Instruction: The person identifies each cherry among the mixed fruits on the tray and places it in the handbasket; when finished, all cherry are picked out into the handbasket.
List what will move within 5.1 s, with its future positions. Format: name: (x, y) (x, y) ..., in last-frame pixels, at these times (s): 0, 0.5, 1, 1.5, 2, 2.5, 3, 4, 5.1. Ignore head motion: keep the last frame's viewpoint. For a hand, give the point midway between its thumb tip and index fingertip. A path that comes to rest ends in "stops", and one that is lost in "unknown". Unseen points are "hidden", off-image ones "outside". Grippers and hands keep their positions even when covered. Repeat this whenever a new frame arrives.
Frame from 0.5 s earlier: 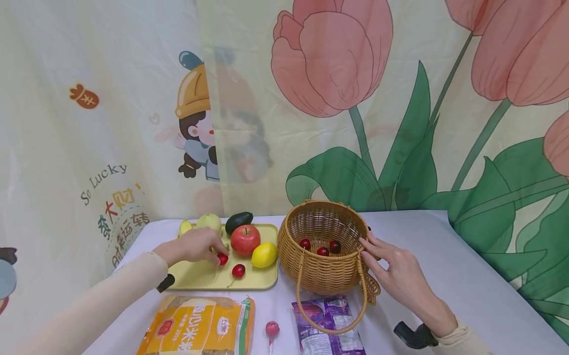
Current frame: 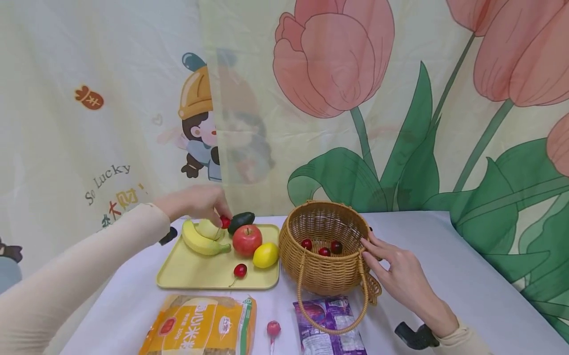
red cherry: (226, 222) (272, 201) (321, 218) (337, 242) hidden hidden hidden hidden hidden
left hand: (225, 225) (273, 203) (322, 219) (337, 243) (336, 244) (336, 245) (338, 244) (287, 208) (234, 270)

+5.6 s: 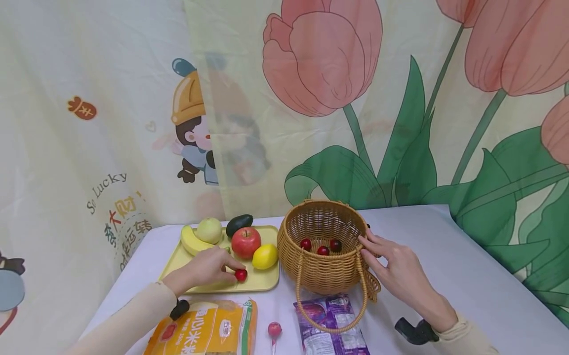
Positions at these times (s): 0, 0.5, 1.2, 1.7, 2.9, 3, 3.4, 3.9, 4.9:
red cherry: (241, 275) (240, 275) (236, 268) (228, 252) (322, 213) (326, 215) (339, 232) (340, 239) (336, 252)
left hand: (239, 275) (240, 277) (234, 272) (228, 255) (321, 214) (326, 215) (339, 232) (338, 241) (338, 241)

